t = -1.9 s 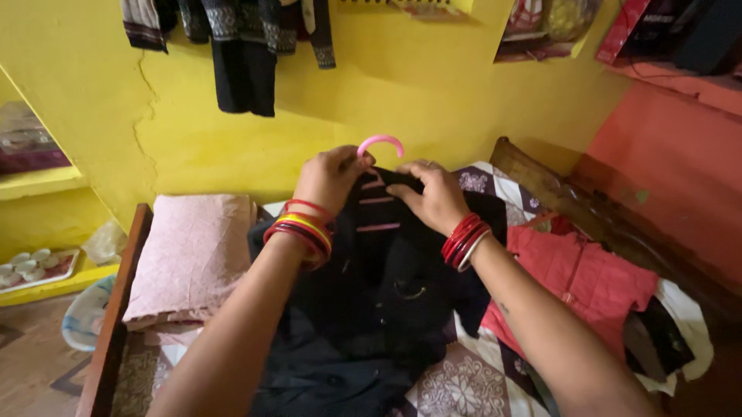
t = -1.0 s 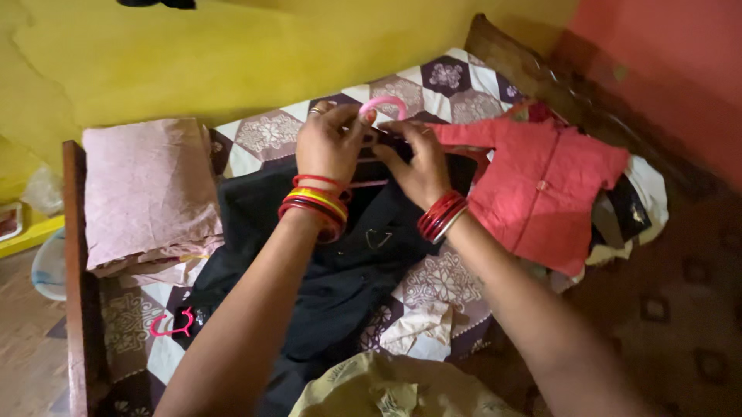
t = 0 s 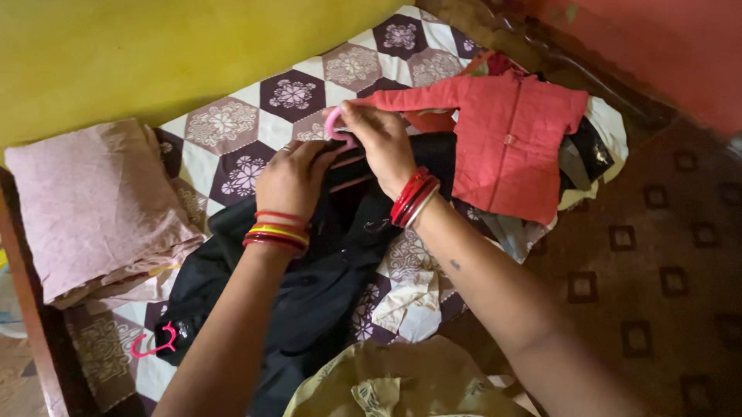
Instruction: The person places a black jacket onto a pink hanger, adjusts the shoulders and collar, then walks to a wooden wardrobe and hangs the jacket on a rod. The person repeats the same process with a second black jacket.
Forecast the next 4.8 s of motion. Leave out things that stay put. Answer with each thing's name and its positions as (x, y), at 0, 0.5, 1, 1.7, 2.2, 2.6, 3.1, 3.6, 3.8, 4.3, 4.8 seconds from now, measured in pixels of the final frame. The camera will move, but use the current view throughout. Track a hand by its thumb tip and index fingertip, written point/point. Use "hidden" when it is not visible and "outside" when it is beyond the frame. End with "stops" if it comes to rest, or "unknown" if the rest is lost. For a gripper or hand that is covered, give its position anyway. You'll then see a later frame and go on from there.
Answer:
black jacket: (345, 220) (359, 221) (416, 220) (462, 232) (444, 234) (413, 249) (385, 248) (363, 241) (359, 238) (351, 240) (357, 226)
pink plastic hanger: (345, 141) (358, 138) (408, 137) (466, 162) (447, 144) (409, 166) (378, 173) (357, 166) (354, 162) (354, 162) (361, 150)
left hand: (332, 151)/(324, 147) (346, 155)/(324, 149) (408, 158)/(376, 159) (429, 187)/(410, 171) (415, 172)/(395, 154) (389, 190)/(371, 173) (364, 201)/(346, 186) (337, 206)/(322, 203) (332, 204)/(318, 194) (329, 200)/(316, 183) (326, 194)/(312, 183)
right hand: (348, 107)/(331, 126) (364, 104)/(345, 117) (426, 98)/(401, 109) (487, 112)/(455, 143) (471, 102)/(441, 114) (426, 122)/(400, 136) (389, 133)/(370, 151) (358, 156)/(350, 157) (361, 171)/(360, 144) (373, 165)/(378, 152) (380, 155)/(387, 142)

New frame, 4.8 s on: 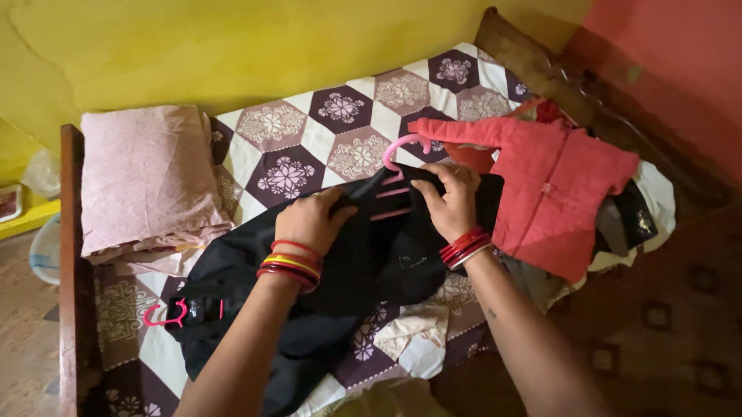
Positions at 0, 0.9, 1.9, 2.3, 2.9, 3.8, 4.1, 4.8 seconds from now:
black jacket: (377, 246) (393, 218) (369, 217) (341, 235) (234, 301) outside outside outside
pink plastic hanger: (395, 174) (408, 120) (364, 91) (320, 91) (153, 152) outside outside outside
left hand: (354, 209)/(343, 196) (352, 157)/(341, 145) (308, 145)/(291, 134) (264, 154)/(242, 147) (117, 210)/(99, 192) outside outside outside
right hand: (413, 182)/(423, 171) (428, 131)/(441, 114) (390, 105)/(404, 86) (347, 106)/(355, 85) (205, 151)/(217, 130) outside outside outside

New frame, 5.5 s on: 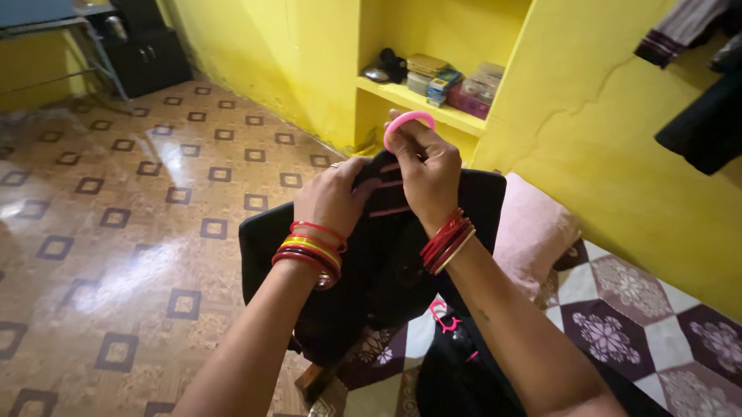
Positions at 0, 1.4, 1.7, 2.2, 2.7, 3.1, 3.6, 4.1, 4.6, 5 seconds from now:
black jacket: (371, 261) (164, 205) (137, 191) (94, 164) (4, 146) outside outside outside outside outside
pink plastic hanger: (393, 151) (140, 111) (104, 108) (43, 61) outside outside outside outside outside outside
left hand: (375, 180)/(366, 163) (102, 149)/(92, 143) (47, 163)/(37, 163) outside outside outside outside outside outside outside
right hand: (390, 133)/(393, 117) (207, 120)/(220, 117) (169, 113)/(181, 109) (118, 72)/(132, 69) (11, 52)/(23, 48) outside outside outside outside outside

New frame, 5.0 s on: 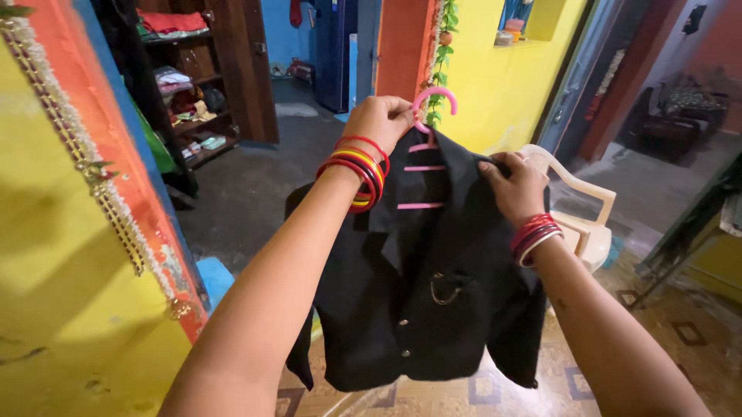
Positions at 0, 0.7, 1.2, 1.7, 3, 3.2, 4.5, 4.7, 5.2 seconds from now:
black jacket: (417, 266) (364, 215) (365, 183) (366, 156) (303, 91) (293, 79) (271, 73) (256, 58) (237, 24)
pink plastic hanger: (425, 139) (382, 122) (362, 94) (357, 86) (300, 35) (294, 26) (269, 18) (259, 12) outside
left hand: (415, 113)/(412, 113) (384, 98)/(379, 101) (359, 72)/(353, 75) (354, 81)/(348, 79) (288, 43)/(280, 40) (282, 31)/(275, 30) (258, 21)/(253, 21) (247, 13)/(243, 13) outside
right hand: (483, 165)/(492, 161) (411, 105)/(415, 98) (369, 64)/(374, 69) (363, 57)/(365, 57) (305, 10)/(309, 13) (299, 1)/(303, 5) outside outside outside

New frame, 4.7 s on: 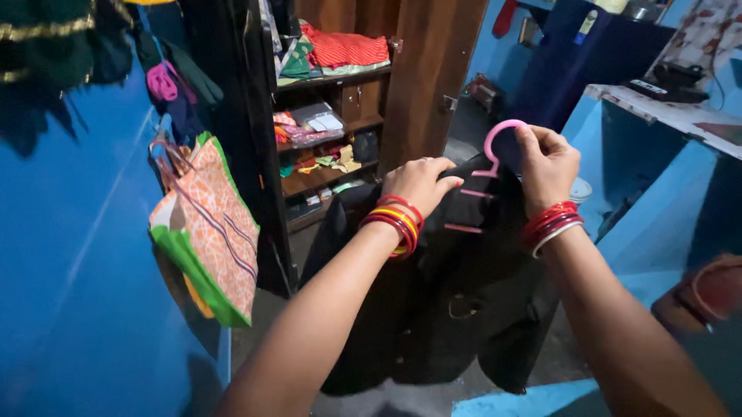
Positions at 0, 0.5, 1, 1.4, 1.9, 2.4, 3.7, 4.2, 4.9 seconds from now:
black jacket: (441, 284) (430, 203) (459, 191) (461, 166) (425, 124) (388, 81) outside outside outside
pink plastic hanger: (492, 167) (488, 94) (491, 67) (480, 54) (451, 21) outside outside outside outside
left hand: (463, 179)/(452, 166) (456, 89)/(448, 83) (459, 80)/(452, 69) (435, 76)/(427, 74) (398, 29)/(389, 29) outside outside outside outside
right hand: (521, 127)/(522, 131) (516, 44)/(517, 50) (516, 15)/(514, 20) (499, 4)/(496, 8) outside outside outside outside outside

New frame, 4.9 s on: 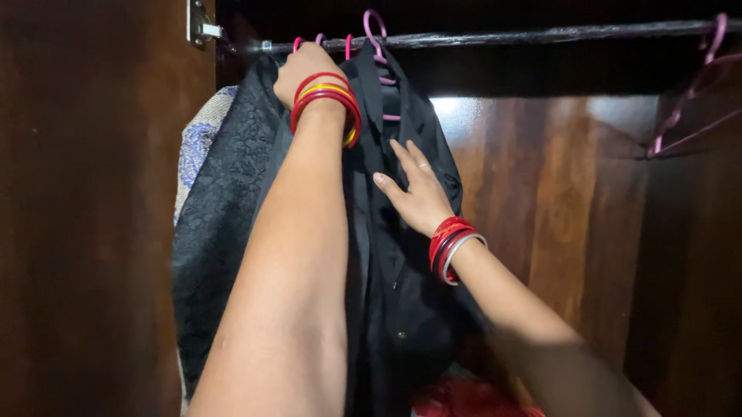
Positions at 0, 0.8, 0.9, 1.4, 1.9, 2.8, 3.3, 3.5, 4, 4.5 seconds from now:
black jacket: (406, 232) (404, 229) (403, 233) (405, 271) stops
pink plastic hanger: (379, 56) (380, 70) (380, 73) (382, 78) (382, 78) hidden hidden hidden hidden hidden
left hand: (317, 60)/(315, 64) (326, 52)/(321, 54) (328, 59)/(320, 60) (348, 88)/(318, 71) (344, 129)/(301, 80) outside/(408, 389) outside/(415, 411) outside outside outside
right hand: (377, 178)/(395, 141) (389, 186)/(398, 159) (388, 189)/(396, 164) (394, 202)/(404, 175) (391, 230)/(404, 199) (415, 380)/(429, 332) outside/(442, 377) outside/(470, 401) outside outside

